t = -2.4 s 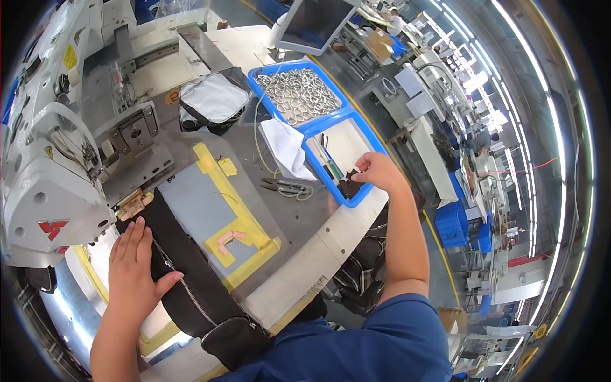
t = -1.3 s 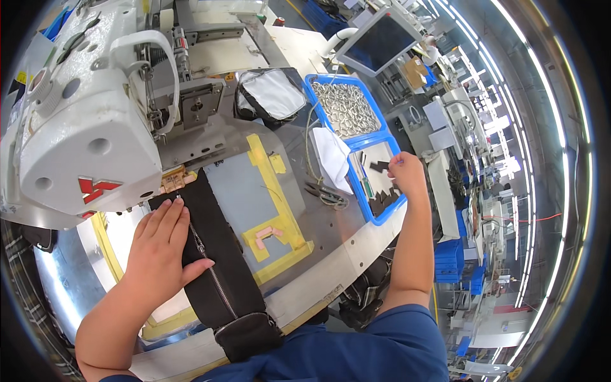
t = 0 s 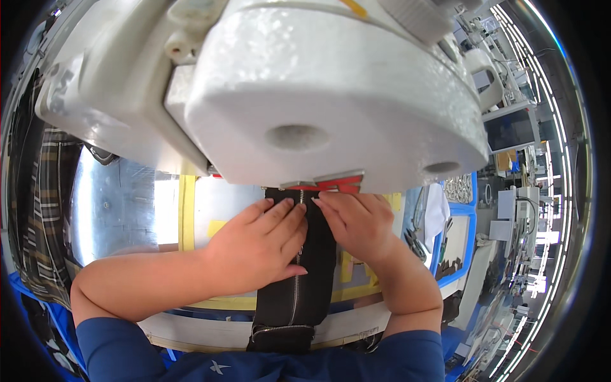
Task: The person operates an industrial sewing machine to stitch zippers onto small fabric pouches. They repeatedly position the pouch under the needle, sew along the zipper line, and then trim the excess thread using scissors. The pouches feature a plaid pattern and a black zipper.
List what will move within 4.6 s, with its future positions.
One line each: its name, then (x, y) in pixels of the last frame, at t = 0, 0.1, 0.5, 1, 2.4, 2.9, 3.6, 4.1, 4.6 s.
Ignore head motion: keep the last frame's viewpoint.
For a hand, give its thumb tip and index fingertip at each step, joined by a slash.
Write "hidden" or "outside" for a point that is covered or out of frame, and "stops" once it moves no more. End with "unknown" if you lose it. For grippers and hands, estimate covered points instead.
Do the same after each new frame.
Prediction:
black fabric zipper panel: (297, 271) (297, 269) (297, 273) (296, 273) (296, 266) (287, 265) (274, 264) stops
left hand: (300, 265)/(300, 220) (299, 259)/(298, 210) (292, 261)/(294, 208) (295, 264)/(298, 226) (287, 259)/(288, 204) (289, 256)/(282, 198) (285, 253)/(265, 205) (285, 256)/(271, 196) (278, 257)/(267, 194)
right hand: (322, 202)/(322, 196) (327, 198)/(328, 190) (326, 196)/(330, 191) (317, 214)/(309, 198) (315, 218)/(305, 200) (308, 214)/(299, 196) (289, 213)/(285, 191) (290, 219)/(284, 192) (291, 223)/(286, 194)

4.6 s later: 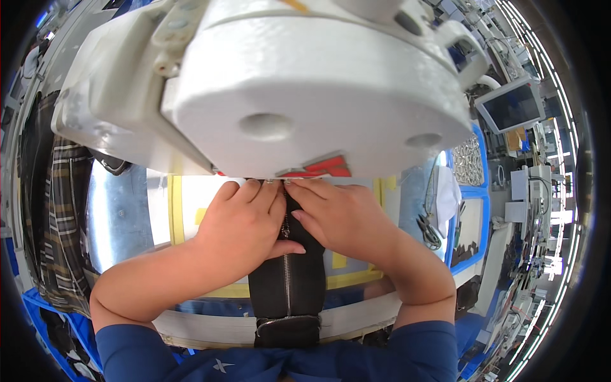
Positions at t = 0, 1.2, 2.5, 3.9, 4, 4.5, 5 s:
black fabric zipper panel: (287, 259) (307, 258) (310, 261) (310, 256) (299, 254) (289, 256) (287, 255)
left hand: (290, 250)/(275, 190) (298, 250)/(297, 209) (303, 249)/(305, 195) (305, 240)/(302, 188) (299, 232)/(289, 186) (292, 228)/(272, 197) (292, 236)/(272, 200)
right hand: (300, 215)/(293, 188) (466, 139)/(467, 138) (317, 180)/(312, 171) (320, 195)/(317, 179) (307, 190)/(307, 181) (303, 191)/(299, 184) (298, 199)/(289, 177)

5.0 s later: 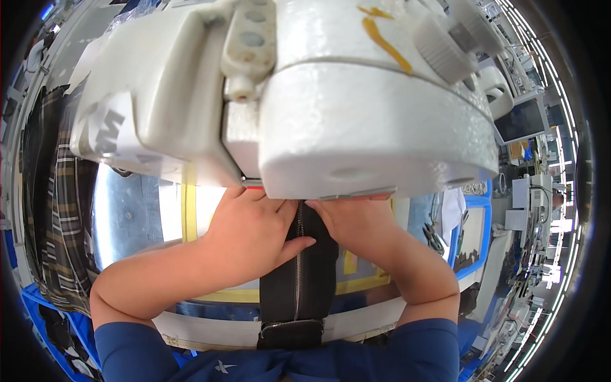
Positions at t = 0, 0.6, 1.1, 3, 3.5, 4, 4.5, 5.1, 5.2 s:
small black pouch with white lining: (438, 130) (438, 130) (438, 130) (438, 130) (438, 130) (438, 130) (433, 126) (394, 234) (317, 286)
left hand: (305, 243)/(286, 207) (301, 253)/(291, 193) (306, 269)/(286, 193) (301, 260)/(286, 191) (302, 260)/(286, 200) (284, 261)/(287, 183) (202, 179)/(183, 147) (253, 204)/(243, 185) (271, 244)/(268, 207)
right hand: (312, 206)/(304, 184) (300, 240)/(310, 187) (296, 250)/(312, 190) (298, 247)/(310, 187) (297, 248)/(311, 191) (302, 272)/(307, 267) (407, 144)/(417, 139) (393, 268)/(400, 259) (348, 285)/(351, 269)

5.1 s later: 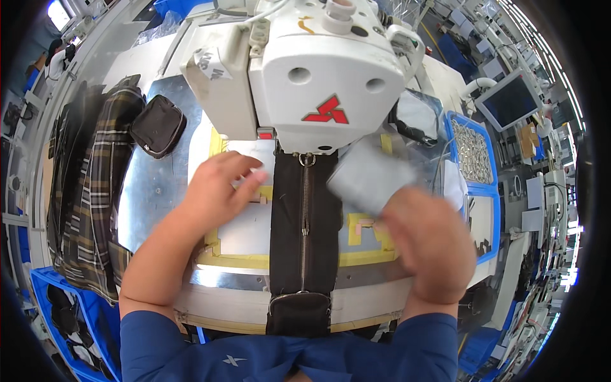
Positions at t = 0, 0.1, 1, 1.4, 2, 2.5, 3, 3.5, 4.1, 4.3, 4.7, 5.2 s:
small black pouch with white lining: (372, 177) (313, 230) (288, 222) (291, 227) (289, 225) (290, 223) (304, 194) (303, 200) (297, 200) (298, 192) (297, 189) (303, 191)
left hand: (264, 180)/(255, 167) (279, 216)/(276, 183) (276, 213)/(285, 194) (278, 222)/(284, 210) (277, 224)/(280, 216) (276, 210)/(273, 205) (272, 159)/(271, 149) (253, 168)/(264, 155) (232, 167)/(240, 154) (252, 164)/(259, 150) (262, 156)/(267, 146) (261, 167)/(264, 155)
right hand: (388, 229)/(393, 219) (348, 251)/(350, 234) (311, 213)/(304, 197) (304, 225)/(302, 214) (302, 224)/(299, 213) (301, 206)/(303, 204) (319, 155)/(323, 157) (310, 162)/(318, 164) (307, 155)/(316, 157) (307, 157)/(315, 160) (310, 157)/(314, 155) (308, 151)/(316, 151)

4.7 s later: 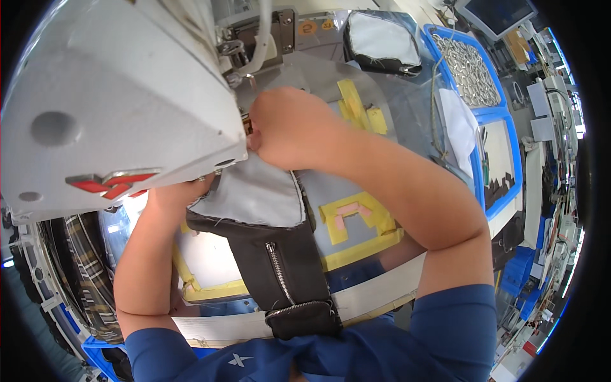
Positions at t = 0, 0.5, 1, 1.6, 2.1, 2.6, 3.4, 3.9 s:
black fabric zipper panel: (270, 246) (270, 246) (270, 246) (270, 246) (270, 246) (270, 246) (274, 249) (282, 253)
small black pouch with white lining: (250, 196) (266, 192) (278, 194) (277, 194) (281, 189) (275, 198) (259, 196) (265, 192)
left hand: (213, 159)/(212, 146) (217, 169)/(218, 153) (229, 167)/(224, 160) (221, 170)/(223, 160) (218, 168)/(222, 153) (229, 247)/(207, 209) (268, 254)/(262, 198) (268, 248)/(256, 196)
right hand: (262, 142)/(269, 136) (257, 136)/(270, 130) (268, 136)/(281, 131) (269, 134)/(283, 132) (268, 133)/(282, 132) (273, 140)/(287, 136) (272, 138)/(261, 128) (281, 145)/(275, 131)

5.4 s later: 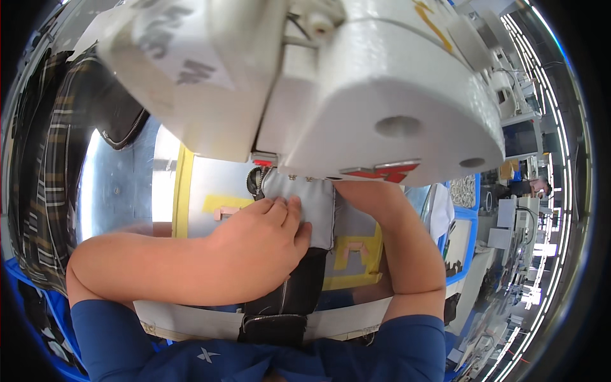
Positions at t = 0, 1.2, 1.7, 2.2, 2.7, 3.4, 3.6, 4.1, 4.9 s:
black fabric zipper panel: (292, 263) (317, 304) (398, 352) (418, 342) (446, 362) hidden hidden hidden hidden
metal D-ring: hidden hidden hidden (426, 288) (453, 329) hidden hidden hidden hidden
small black pouch with white lining: (299, 204) (357, 195) (484, 251) (455, 289) (471, 327) hidden hidden hidden hidden
plaid and black zipper panel: (59, 167) (59, 167) (59, 167) (59, 167) (59, 167) (59, 167) (61, 171) (65, 233) (322, 269)
left hand: (278, 270)/(300, 225) (274, 340)/(256, 315) (208, 315)/(194, 297) (272, 328)/(284, 305) (367, 366)/(386, 343) (105, 201)/(86, 185) (64, 193)/(48, 186) (59, 228)/(58, 216) (314, 284)/(324, 239)
right hand: (328, 163)/(323, 149) (393, 246)/(400, 238) (504, 265)/(504, 255) (470, 304)/(476, 297) (482, 344)/(485, 344) (397, 274)/(398, 274) (395, 267)/(394, 267) (379, 282)/(384, 278) (298, 305)/(304, 272)

